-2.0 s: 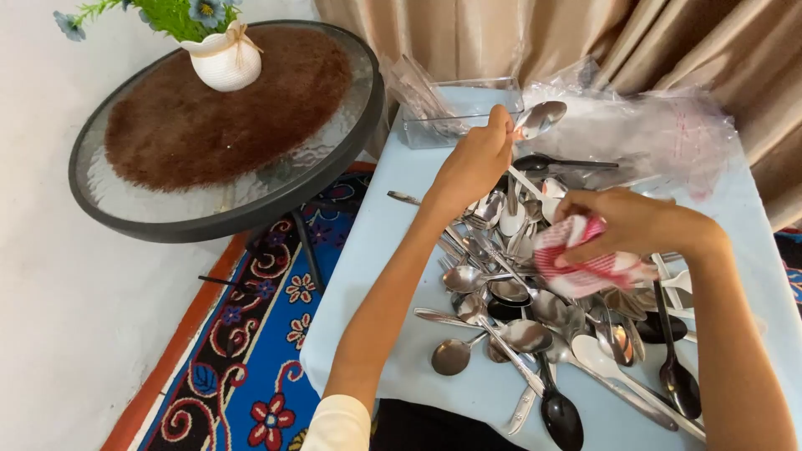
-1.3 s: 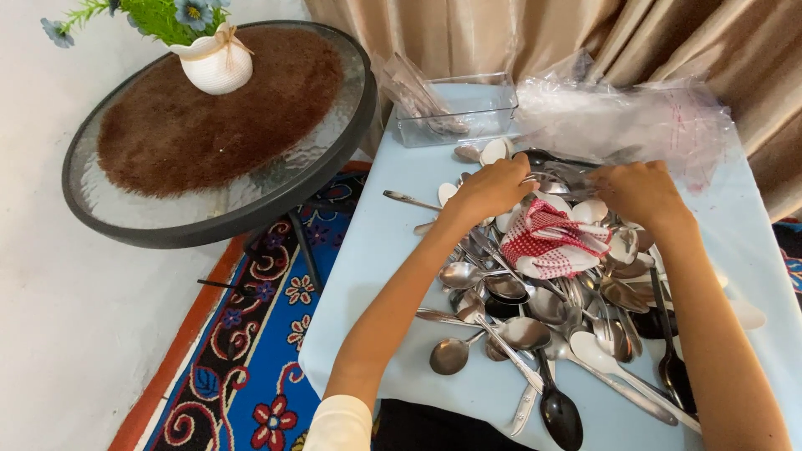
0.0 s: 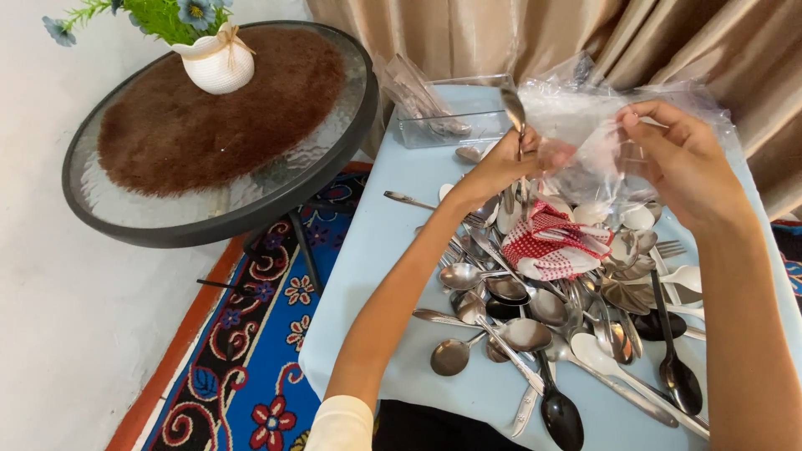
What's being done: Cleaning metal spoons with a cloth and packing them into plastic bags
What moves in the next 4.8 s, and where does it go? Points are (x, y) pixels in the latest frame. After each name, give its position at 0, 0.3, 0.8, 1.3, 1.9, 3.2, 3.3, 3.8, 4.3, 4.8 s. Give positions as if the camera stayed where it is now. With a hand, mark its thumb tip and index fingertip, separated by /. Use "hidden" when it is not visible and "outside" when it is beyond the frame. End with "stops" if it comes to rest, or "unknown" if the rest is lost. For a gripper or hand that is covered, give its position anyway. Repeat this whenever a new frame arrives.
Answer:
oval metal spoon: (521, 140) (506, 126) (523, 128) (558, 143) (560, 143) (687, 102) (670, 120) (589, 175) (605, 158) (663, 119)
clear plastic bag: (583, 157) (584, 141) (567, 167) (548, 209) (549, 193) (559, 196) (551, 200) (543, 197) (553, 182) (590, 138)
left hand: (557, 161)/(533, 149) (551, 137)/(528, 119) (565, 157)/(525, 148) (581, 188)/(559, 172) (561, 182)/(553, 131) (548, 220)/(549, 179) (544, 221)/(543, 195) (550, 214)/(553, 180) (553, 201)/(559, 163) (516, 110)/(549, 91)
right hand: (626, 120)/(619, 121) (620, 123)/(628, 115) (612, 132)/(608, 115) (544, 163)/(544, 186) (546, 174)/(557, 155) (702, 92)/(699, 98) (683, 100)/(689, 100) (564, 191)/(570, 201) (567, 180)/(566, 153) (621, 128)/(635, 136)

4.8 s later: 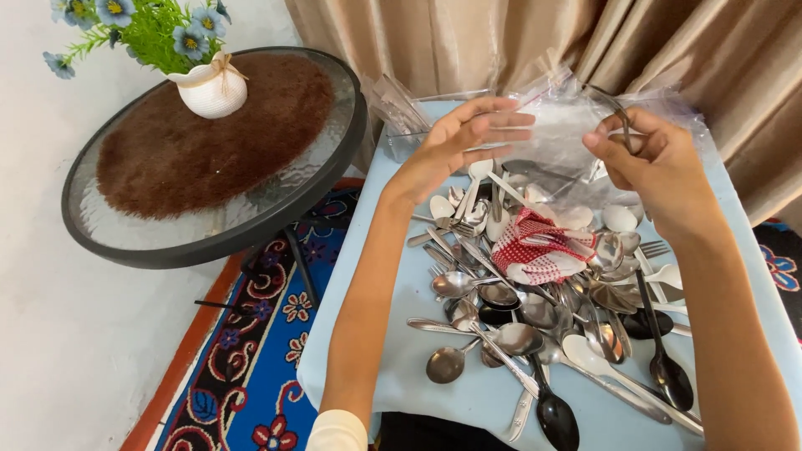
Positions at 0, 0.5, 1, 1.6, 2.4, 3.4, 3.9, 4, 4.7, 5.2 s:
oval metal spoon: (625, 128) (601, 141) (595, 148) (605, 136) (614, 140) (647, 150) (641, 176) (637, 180) (641, 187) (616, 195)
clear plastic bag: (558, 148) (544, 154) (539, 153) (491, 234) (513, 236) (506, 230) (505, 233) (504, 233) (509, 239) (508, 240)
left hand: (486, 125)/(518, 107) (506, 130)/(516, 124) (509, 132)/(505, 125) (520, 189)/(512, 155) (547, 192)/(557, 187) (557, 197)/(539, 194) (564, 198)/(534, 193) (566, 203)/(537, 189) (575, 209)/(562, 200) (574, 212)/(562, 194)
right hand: (589, 137)/(602, 144) (574, 155)/(576, 160) (567, 167)/(562, 165) (582, 147)/(571, 163) (580, 166)/(587, 172) (637, 151)/(644, 163) (635, 183)/(653, 179) (629, 190)/(644, 174) (638, 196)/(652, 182) (621, 199)/(626, 178)

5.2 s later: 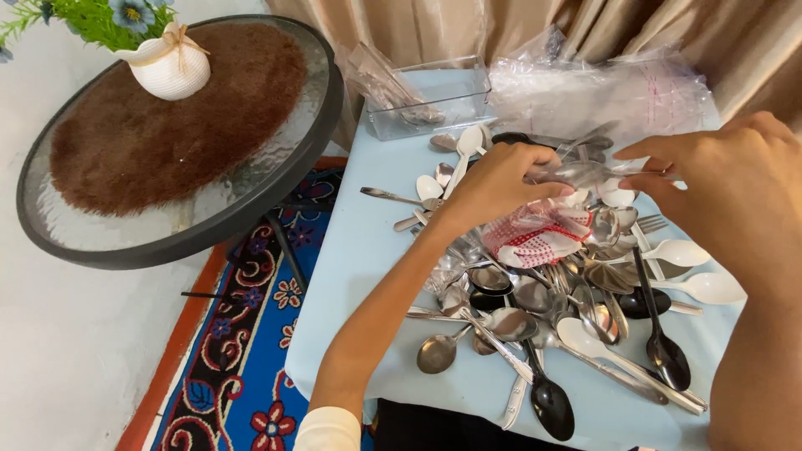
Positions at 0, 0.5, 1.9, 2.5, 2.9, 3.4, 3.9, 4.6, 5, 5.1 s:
red and white checked cloth: (536, 234) (536, 234) (536, 234) (536, 234) (536, 234) (536, 234) (536, 234) (553, 230) (562, 231) (554, 205)
oval metal spoon: (620, 173) (591, 179) (533, 209) (438, 265) (411, 239) stops
clear plastic bag: (501, 225) (498, 220) (519, 190) (427, 234) (407, 220) (409, 223) (379, 252) stops
round metal soup spoon: hidden hidden hidden hidden hidden hidden (491, 219) (567, 135) (586, 150) (594, 139)
left hand: (573, 192)/(559, 171) (556, 167)/(539, 158) (544, 135)/(550, 137) (459, 154)/(443, 111) (427, 156)/(415, 144) (436, 163)/(411, 150) (440, 168)/(421, 151) (547, 247)/(551, 189) (542, 208)/(542, 199) (534, 173)/(519, 180)
right hand: (624, 176)/(629, 152) (638, 204)/(628, 190) (627, 111)/(638, 83) (479, 229)/(473, 200) (483, 266)/(491, 259) (484, 260)/(489, 250) (492, 235)/(497, 225) (575, 149)/(575, 143) (600, 158)/(596, 158) (608, 147)/(606, 149)

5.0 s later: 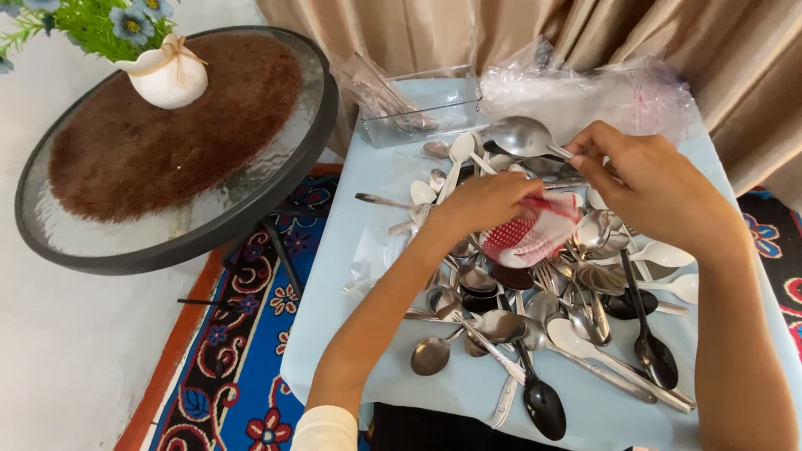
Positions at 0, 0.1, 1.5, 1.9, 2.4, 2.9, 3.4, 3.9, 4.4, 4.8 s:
red and white checked cloth: (533, 228) (519, 202) (501, 167) (472, 109) (475, 169) (452, 167) (433, 150) (462, 135) (452, 124) (479, 113)
round metal soup spoon: (566, 154) (573, 144) (594, 118) (558, 151) (594, 168) (555, 172) (550, 149) (542, 148) (501, 164) (514, 157)
left hand: (529, 212)/(530, 202) (521, 178)/(506, 185) (531, 168)/(534, 134) (494, 109)/(493, 97) (521, 186)/(566, 143) (529, 197)/(528, 109) (520, 167)/(518, 112) (508, 157)/(487, 128) (484, 93)/(479, 108) (512, 107)/(492, 94)
right hand: (580, 162)/(577, 162) (587, 151)/(586, 153) (549, 147)/(616, 157) (562, 155)/(576, 169) (592, 174)/(597, 180) (550, 171)/(563, 170) (545, 148)/(561, 154) (537, 152)/(550, 152) (499, 187)/(507, 197) (512, 159)/(504, 181)

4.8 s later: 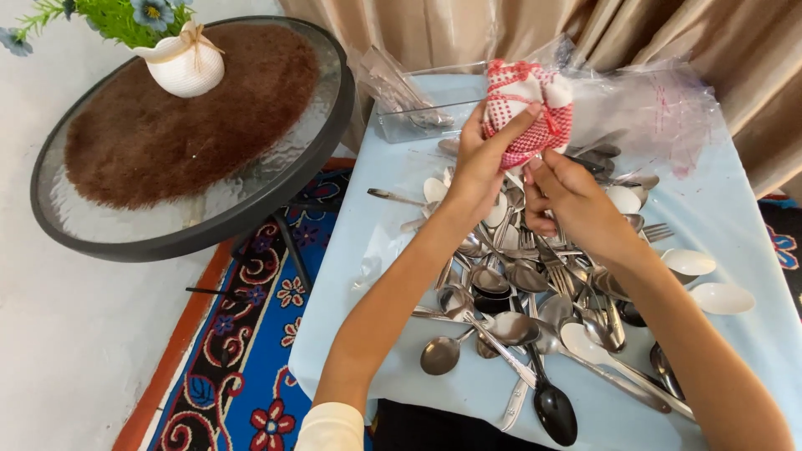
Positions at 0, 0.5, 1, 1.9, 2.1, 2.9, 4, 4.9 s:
red and white checked cloth: (528, 113) (502, 115) (504, 105) (536, 129) (535, 126) (505, 111) (508, 113) (498, 102)
round metal soup spoon: (536, 158) (526, 160) (533, 155) hidden hidden (549, 144) (550, 149) (549, 129)
left hand: (537, 106)/(515, 93) (516, 104)/(487, 106) (524, 98)/(487, 91) (525, 106)/(523, 108) (520, 110)/(527, 106) (526, 103)/(493, 103) (523, 107)/(500, 100) (473, 112)/(492, 76)
right hand: (533, 160)/(525, 182) (529, 170)/(516, 199) (537, 167)/(528, 197) (584, 116)/(578, 142) (588, 113)/(578, 141) (552, 155)/(569, 157) (552, 163)/(569, 172) (564, 129)/(580, 154)

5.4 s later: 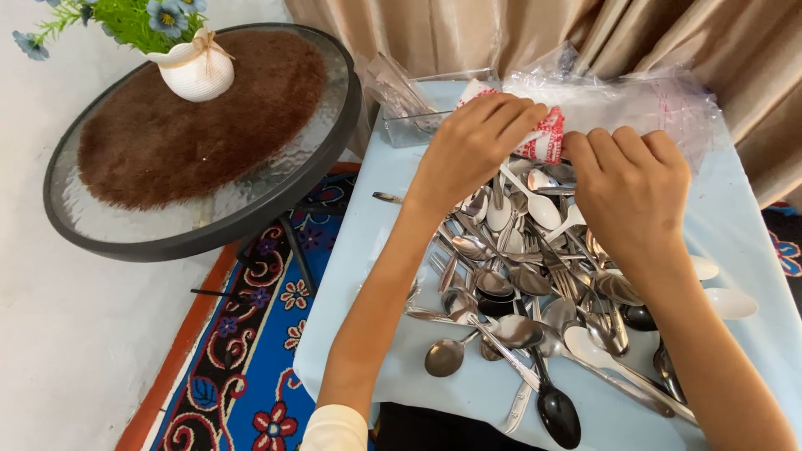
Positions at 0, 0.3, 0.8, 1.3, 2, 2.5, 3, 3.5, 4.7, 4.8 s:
red and white checked cloth: (533, 129) (495, 106) (493, 112) (536, 127) (554, 150) (544, 165) (544, 173) (550, 173) (603, 135) (605, 136)
round metal soup spoon: (553, 135) (551, 136) (527, 151) (555, 106) (570, 120) (531, 126) (503, 119) (503, 112) (519, 123) (526, 126)
left hand: (511, 115)/(537, 113) (498, 117)/(495, 76) (502, 98)/(479, 92) (563, 116)/(529, 89) (530, 97)/(540, 87) (488, 89)/(485, 82) (435, 62)/(439, 64) (443, 68)/(448, 75) (467, 72)/(469, 66) (481, 80)/(481, 75)
right hand: (611, 136)/(588, 163) (574, 140)/(580, 155) (534, 165)/(532, 186) (572, 132)/(568, 168) (555, 139)/(560, 135) (544, 155)/(552, 167) (543, 163)/(568, 183) (553, 169)/(560, 175) (646, 100)/(643, 100) (662, 92)/(651, 104)

